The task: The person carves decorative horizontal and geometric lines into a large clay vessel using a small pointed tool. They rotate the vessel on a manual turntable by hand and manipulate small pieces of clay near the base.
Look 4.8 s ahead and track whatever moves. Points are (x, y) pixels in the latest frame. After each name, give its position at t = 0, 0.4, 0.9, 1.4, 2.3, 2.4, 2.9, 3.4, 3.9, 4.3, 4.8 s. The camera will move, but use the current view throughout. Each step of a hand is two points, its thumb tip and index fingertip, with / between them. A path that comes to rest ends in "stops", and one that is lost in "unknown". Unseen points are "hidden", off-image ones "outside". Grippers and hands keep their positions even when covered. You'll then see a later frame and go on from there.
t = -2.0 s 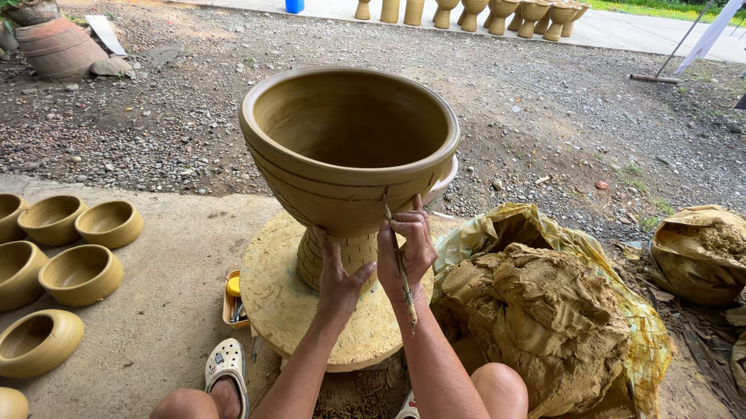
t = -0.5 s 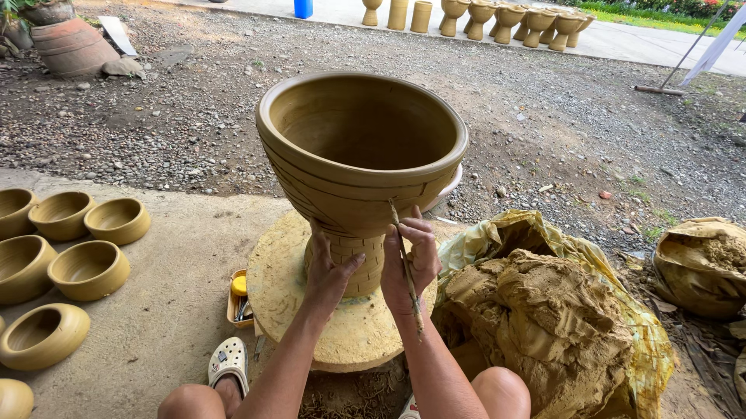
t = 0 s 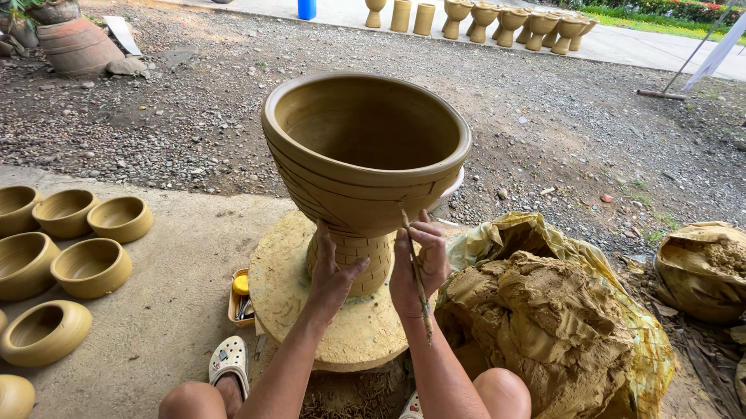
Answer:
thin pointed carving tool: (416, 275) (412, 264) (407, 264) (408, 258) (427, 271) (420, 297) (408, 276) (393, 264) (397, 259) (405, 261) (411, 303)
left hand: (369, 257)/(320, 217) (371, 260)/(323, 218) (376, 264)/(324, 222) (378, 267)/(329, 222) (373, 260)/(337, 233) (357, 253)/(352, 243) (340, 256)/(312, 235) (370, 261)/(328, 226) (377, 267)/(334, 228) (385, 272)/(340, 229) (357, 257)/(361, 249)
right hand: (402, 226)/(408, 233) (401, 218)/(407, 224) (396, 219)/(402, 224) (398, 216)/(403, 220) (417, 224)/(415, 230) (399, 241)/(398, 248) (391, 235)/(398, 239) (382, 219)/(388, 223) (389, 215)/(395, 219) (397, 217)/(401, 226) (391, 246)/(390, 251)

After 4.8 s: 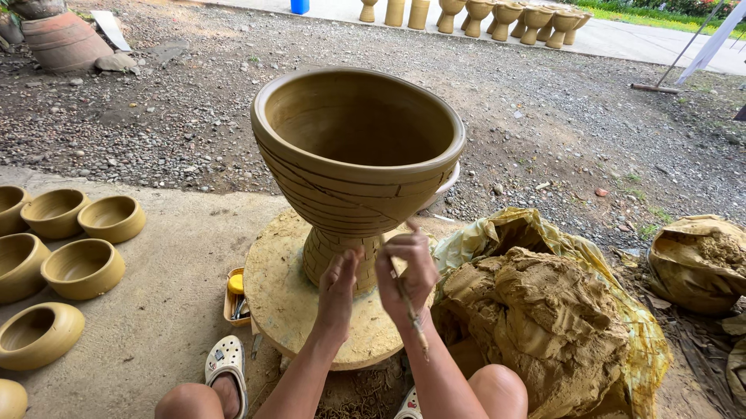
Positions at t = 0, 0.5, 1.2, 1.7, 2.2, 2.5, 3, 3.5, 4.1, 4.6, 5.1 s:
thin pointed carving tool: (407, 303) (394, 282) (388, 263) (393, 258) (402, 264) (385, 317) (394, 303) (377, 272) (384, 261) (393, 258) (401, 310)
left hand: (352, 256)/(356, 247) (332, 255)/(314, 246) (367, 265)/(327, 225) (375, 271)/(332, 228) (376, 270)/(336, 230) (346, 263)/(362, 266) (341, 253)/(288, 222) (371, 255)/(317, 216) (384, 260)/(325, 219) (393, 269)/(333, 222) (353, 260)/(362, 247)
right hand: (385, 245)/(384, 250) (377, 236)/(382, 241) (376, 217)/(383, 220) (385, 213)/(389, 218) (391, 218)/(394, 226) (358, 267)/(362, 274) (373, 258)/(377, 262) (368, 232)/(373, 232) (375, 221)/(380, 220) (384, 219)/(389, 219) (380, 264)/(381, 270)

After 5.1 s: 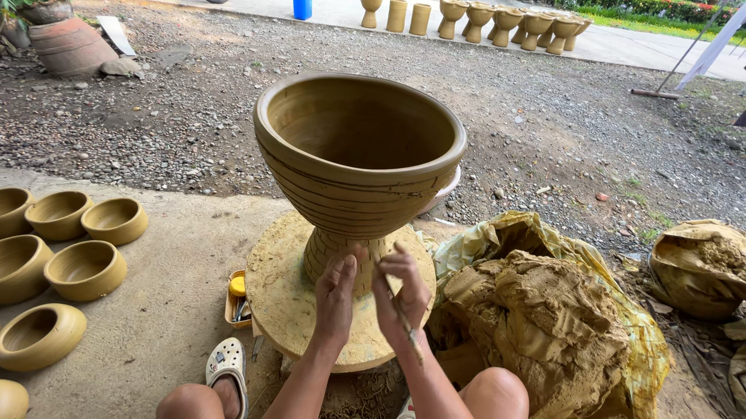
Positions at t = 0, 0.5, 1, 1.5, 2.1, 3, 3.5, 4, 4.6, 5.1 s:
thin pointed carving tool: (399, 310) (401, 389) (411, 409) (415, 403) (414, 402) (416, 397) (414, 394) (413, 393) (427, 379) (398, 395)
left hand: (351, 260)/(361, 248) (308, 324)/(286, 307) (330, 377)/(305, 341) (325, 365)/(320, 373) (326, 367)/(323, 363) (292, 366)/(278, 341) (308, 374)/(280, 341) (324, 399)/(318, 350) (288, 331)/(281, 338) (304, 387)/(302, 332)
right hand: (378, 265)/(379, 270) (378, 354)/(380, 350) (397, 383)/(401, 380) (402, 380)/(406, 378) (400, 381)/(405, 378) (402, 379)/(406, 378) (402, 378)/(406, 375) (400, 377)/(404, 374) (400, 340)/(393, 342) outside

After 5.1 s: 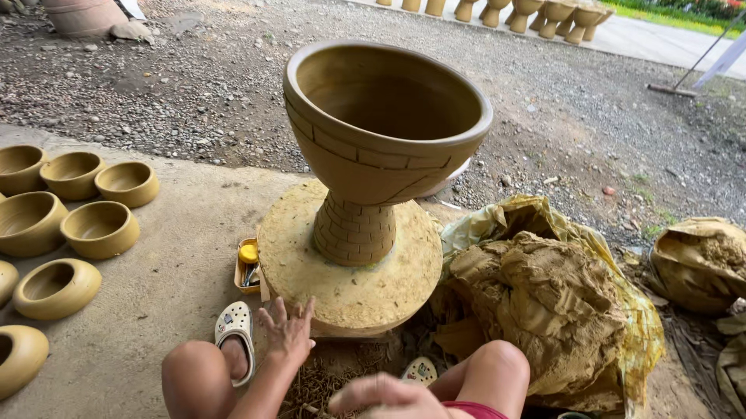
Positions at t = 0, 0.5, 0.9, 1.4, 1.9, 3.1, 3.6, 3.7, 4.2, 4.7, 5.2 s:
thin pointed carving tool: (405, 353) (371, 367) (334, 383) (386, 338) (402, 332) (386, 315) (387, 334) (387, 335) (385, 335) (381, 334) (418, 261)
left hand: (311, 345)/(310, 295) (351, 360)/(344, 312) (382, 363)/(374, 332) (305, 307)/(299, 311) (303, 309)/(298, 301) (311, 314)/(296, 297) (306, 307)/(302, 301) (304, 315)/(297, 299) (306, 319)/(294, 306) (310, 315)/(306, 311) (330, 202)/(272, 168)
right hand: outside (351, 418)/(343, 415) (347, 384)/(345, 382) (407, 380)/(373, 338) (386, 303)/(385, 298) (377, 309)/(376, 304) (372, 309)/(369, 301) (373, 309)/(371, 299) (370, 311)/(370, 302) (368, 311)/(367, 305) (405, 231)/(409, 223)

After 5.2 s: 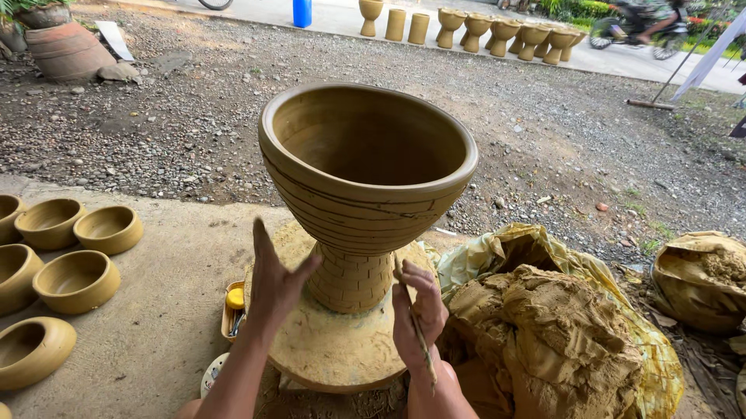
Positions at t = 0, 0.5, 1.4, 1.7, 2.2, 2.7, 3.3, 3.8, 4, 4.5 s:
thin pointed carving tool: (415, 320) (412, 294) (405, 286) (404, 283) (402, 281) (402, 288) (409, 302) (413, 304) (440, 286) (429, 295)
left hand: (317, 257)/(255, 223) (341, 226)/(272, 189) (360, 235)/(275, 195) (361, 235)/(278, 196) (361, 234)/(279, 198) (362, 234)/(280, 198) (351, 243)/(297, 226) (304, 231)/(295, 230) (334, 261)/(279, 203) (344, 262)/(286, 210)
right hand: (399, 285)/(402, 277) (396, 256)/(403, 255) (391, 244)/(401, 245) (391, 245)/(399, 244) (391, 242)/(400, 242) (390, 244)/(398, 248) (389, 253)/(397, 255) (395, 263)/(398, 263) (428, 248)/(432, 248) (417, 248)/(420, 249)

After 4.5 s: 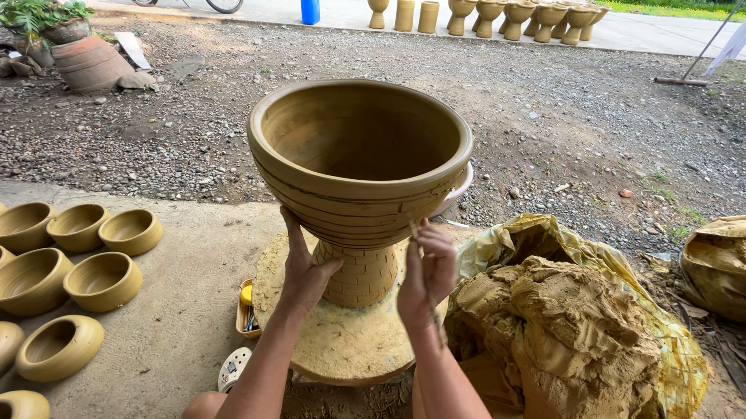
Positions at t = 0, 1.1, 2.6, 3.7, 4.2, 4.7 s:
thin pointed carving tool: (428, 289) (386, 281) (387, 292) (403, 286) (410, 314) (390, 294)
left hand: (343, 256)/(284, 205) (358, 274)/(299, 215) (329, 260)/(277, 224) (364, 274)/(303, 224) (348, 262)/(335, 248) (336, 254)/(284, 225)
right hand: (416, 241)/(418, 242) (378, 237)/(382, 237) (373, 249)/(378, 251) (390, 238)/(396, 245) (390, 254)/(391, 261) (376, 252)/(380, 257)

